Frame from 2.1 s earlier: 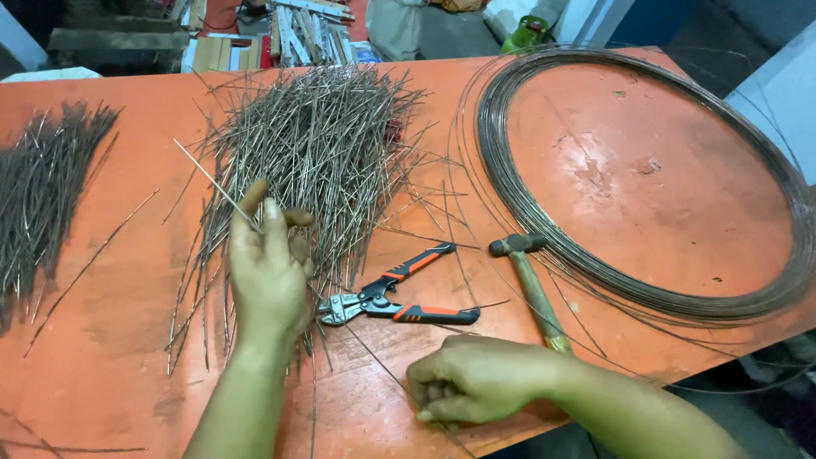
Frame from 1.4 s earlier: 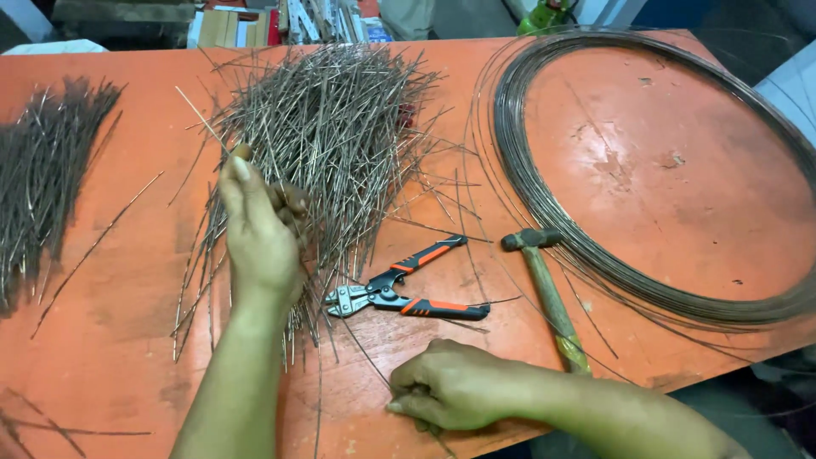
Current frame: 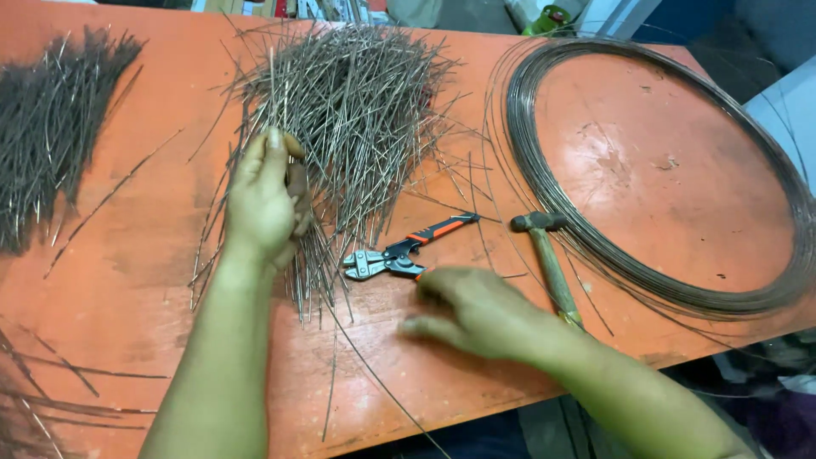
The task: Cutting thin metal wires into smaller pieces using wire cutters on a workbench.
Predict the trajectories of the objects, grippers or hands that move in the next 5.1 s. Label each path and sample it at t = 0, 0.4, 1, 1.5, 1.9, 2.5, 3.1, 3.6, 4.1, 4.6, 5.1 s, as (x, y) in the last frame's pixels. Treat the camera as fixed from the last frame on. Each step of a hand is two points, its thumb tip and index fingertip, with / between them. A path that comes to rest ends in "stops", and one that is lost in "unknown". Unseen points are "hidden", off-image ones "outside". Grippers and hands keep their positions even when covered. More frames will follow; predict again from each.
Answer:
orange and black wire cutters: (403, 256) (400, 251) (399, 264) (391, 267) (388, 268) (404, 248) (443, 162) (436, 166) (426, 211) (400, 263) (409, 224)
long thin metal wire: (363, 362) (369, 372) (370, 376) (370, 367) (371, 365) (397, 359) (433, 359) (422, 362) (395, 363) (388, 368) (440, 366)
short straight wire piece: (272, 108) (278, 114) (281, 111) (281, 109) (286, 112) (268, 111) (389, 181) (386, 182) (296, 130) (270, 124) (275, 130)
left hand: (273, 132)/(300, 147) (277, 138)/(302, 151) (282, 126)/(301, 146) (280, 124)/(301, 145) (287, 129)/(307, 147) (272, 132)/(304, 127) (388, 200)/(409, 204) (384, 202)/(405, 212) (297, 150)/(324, 161) (274, 140)/(300, 151) (273, 148)/(302, 142)
right hand: (403, 329)/(419, 300) (424, 276)/(440, 260) (419, 282)/(385, 255) (407, 287)/(380, 258) (407, 287)/(387, 262) (421, 265)/(417, 256) (447, 198)/(445, 183) (442, 207)/(446, 200) (443, 241)/(434, 226) (418, 282)/(404, 273) (432, 248)/(419, 232)

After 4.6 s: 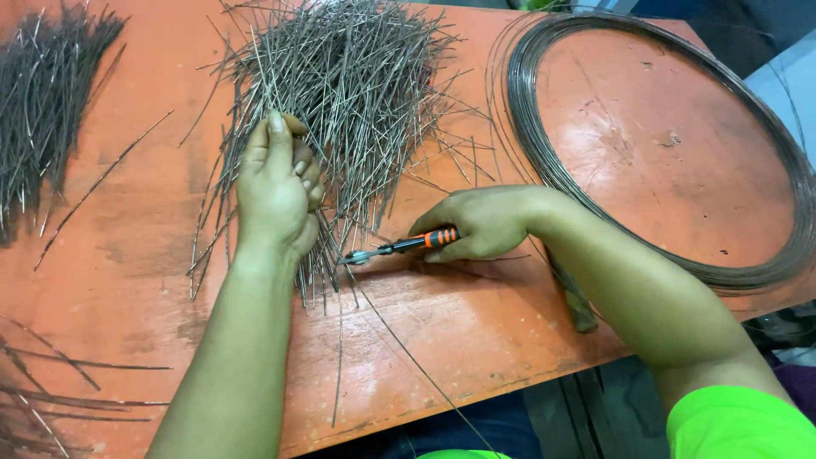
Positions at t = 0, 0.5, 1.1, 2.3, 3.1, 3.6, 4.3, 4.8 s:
orange and black wire cutters: (407, 245) (415, 205) (439, 138) (425, 230) (418, 261) (420, 239) (413, 235) (435, 145)
long thin metal wire: (405, 349) (462, 346) (462, 346) (421, 350) (421, 366) (431, 364) (431, 349) (470, 359)
short straight wire piece: (269, 99) (273, 106) (380, 157) (289, 106) (274, 103) (303, 115) (284, 113) (342, 136)
left hand: (273, 117)/(301, 128) (273, 125)/(302, 120) (380, 175)/(400, 173) (290, 124)/(310, 134) (277, 121)/(301, 129) (308, 131)/(330, 133) (291, 131)/(316, 128) (343, 156)/(362, 153)
right hand: (427, 263)/(411, 255) (439, 229)/(425, 212) (450, 174)/(446, 159) (448, 249)/(428, 230) (441, 280)/(433, 268) (442, 256)/(435, 244) (437, 254)/(431, 247) (455, 175)/(450, 157)

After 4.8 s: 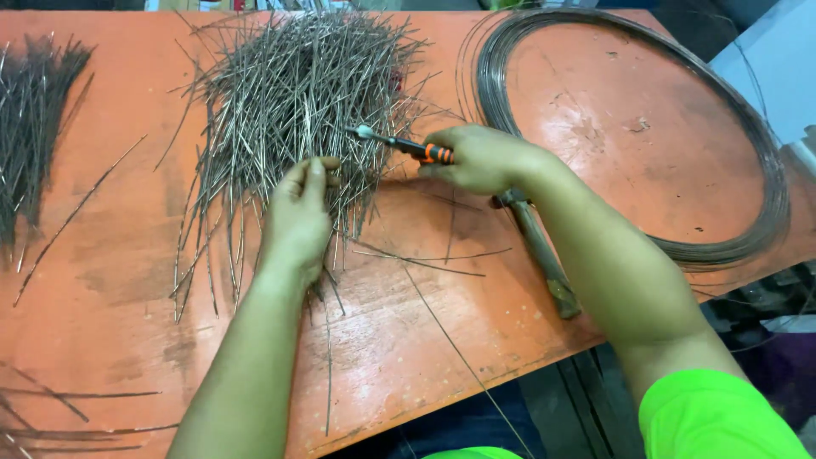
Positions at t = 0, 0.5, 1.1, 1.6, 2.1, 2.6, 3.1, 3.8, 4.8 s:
orange and black wire cutters: (407, 147) (406, 106) (414, 190) (411, 225) (417, 175) (410, 164) (386, 179) (380, 190) (399, 227)
long thin metal wire: (459, 353) (461, 342) (416, 338) (418, 341) (399, 346) (404, 335) (395, 339) (432, 351) (442, 368)
short straight wire piece: (314, 145) (361, 178) (326, 130) (306, 131) (322, 132) (343, 138) (302, 121) (261, 124) (88, 272)
left hand: (317, 165)/(335, 161) (390, 196)/(385, 177) (329, 155)/(338, 134) (308, 145)/(319, 144) (323, 149)/(337, 155) (343, 155)/(358, 169) (300, 140)/(314, 137) (263, 144)/(286, 152) (119, 262)/(154, 272)
right hand: (429, 175)/(424, 157) (416, 138)/(425, 137) (433, 214)/(419, 191) (432, 245)/(413, 230) (439, 205)/(424, 183) (427, 192)/(413, 177) (402, 209)/(394, 185) (402, 217)/(397, 183) (345, 340)/(357, 355)

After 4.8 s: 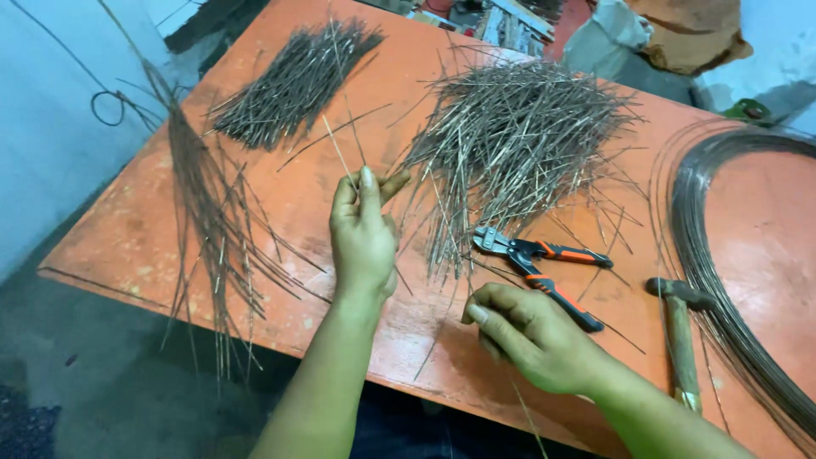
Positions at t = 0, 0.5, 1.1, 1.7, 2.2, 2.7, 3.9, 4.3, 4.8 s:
orange and black wire cutters: (529, 261) (529, 261) (529, 261) (529, 261) (529, 261) (529, 261) (562, 274) stops
long thin metal wire: (520, 399) (503, 356) (507, 376) (484, 364) (473, 360) (455, 349) (491, 345) stops
short straight wire piece: (347, 170) (236, 280) (219, 297) (509, 135) (467, 119) (467, 118) (540, 80) (568, 86) (582, 94)
left hand: (366, 173)/(376, 190) (247, 263)/(264, 280) (228, 274)/(239, 306) (506, 147)/(521, 149) (461, 133)/(474, 130) (464, 132)/(480, 129) (537, 97)/(555, 96) (563, 101)/(581, 102) (576, 109)/(596, 110)
right hand: (474, 312)/(472, 331) (453, 251)/(443, 266) (479, 222)/(478, 240) (486, 228)/(479, 220) (465, 283)/(470, 301) (471, 287)/(480, 299) (586, 305)/(555, 277) (585, 313)/(556, 273) (578, 311)/(549, 280)

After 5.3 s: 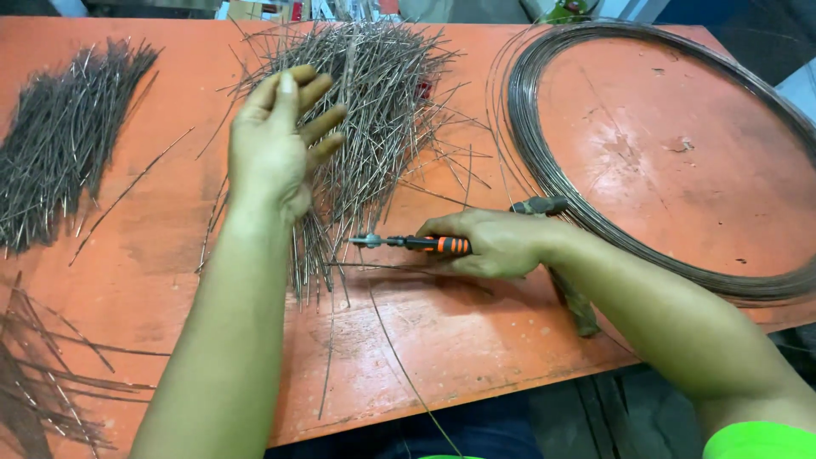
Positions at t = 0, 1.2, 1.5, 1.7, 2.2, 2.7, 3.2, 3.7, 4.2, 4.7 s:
orange and black wire cutters: (418, 244) (428, 172) (414, 230) (409, 257) (400, 257) (409, 212) (414, 170) (427, 175) (402, 269) (385, 259)
long thin metal wire: (395, 357) (386, 377) (372, 370) (376, 373) (384, 367) (405, 364) (395, 380) (385, 390) (363, 376) (366, 371)
short straight wire piece: (284, 64) (348, 196) (291, 138) (276, 101) (296, 84) (285, 131) (350, 200) (345, 202) (266, 88) (283, 87)
left hand: (288, 80)/(310, 71) (351, 217)/(370, 211) (295, 158)/(318, 154) (276, 117)/(302, 116) (300, 98)/(320, 103) (287, 148)/(306, 141) (350, 218)/(371, 216) (346, 221)/(365, 221) (271, 105)/(292, 112) (289, 104)/(308, 109)
right hand: (432, 273)/(420, 249) (434, 209)/(437, 200) (432, 251)/(415, 233) (438, 276)/(417, 254) (423, 280)/(404, 257) (434, 238)/(416, 218) (427, 203)/(423, 189) (436, 206)/(460, 211) (424, 289)/(417, 276) (408, 280)/(395, 260)

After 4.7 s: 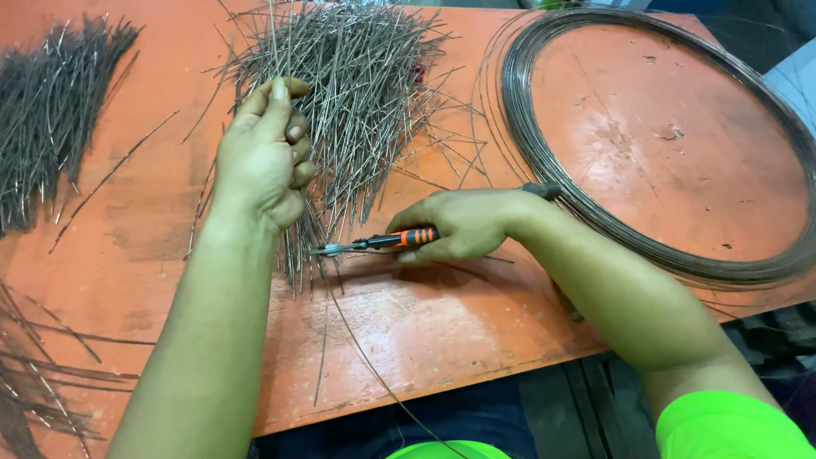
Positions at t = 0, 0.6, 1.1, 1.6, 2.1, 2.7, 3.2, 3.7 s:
orange and black wire cutters: (383, 241) (391, 133) (384, 142) (403, 164) (387, 237) (386, 219) (389, 129) (405, 145)
long thin metal wire: (363, 354) (435, 351) (410, 366) (398, 370) (410, 354) (455, 343) (455, 343) (410, 373)
short straight wire piece: (275, 64) (305, 153) (326, 173) (279, 155) (247, 74) (235, 74) (342, 164) (315, 167)
left hand: (281, 82)/(302, 88) (308, 168)/(323, 165) (321, 190)/(342, 189) (280, 175)/(299, 175) (252, 91)/(273, 98) (242, 97)/(265, 94) (342, 184)/(365, 181) (310, 186)/(331, 182)
right hand: (405, 264)/(391, 244) (411, 172)/(414, 158) (398, 177)/(403, 171) (418, 199)/(431, 197) (411, 257)/(394, 246) (423, 239)/(409, 233) (408, 160)/(413, 153) (417, 176)/(435, 179)

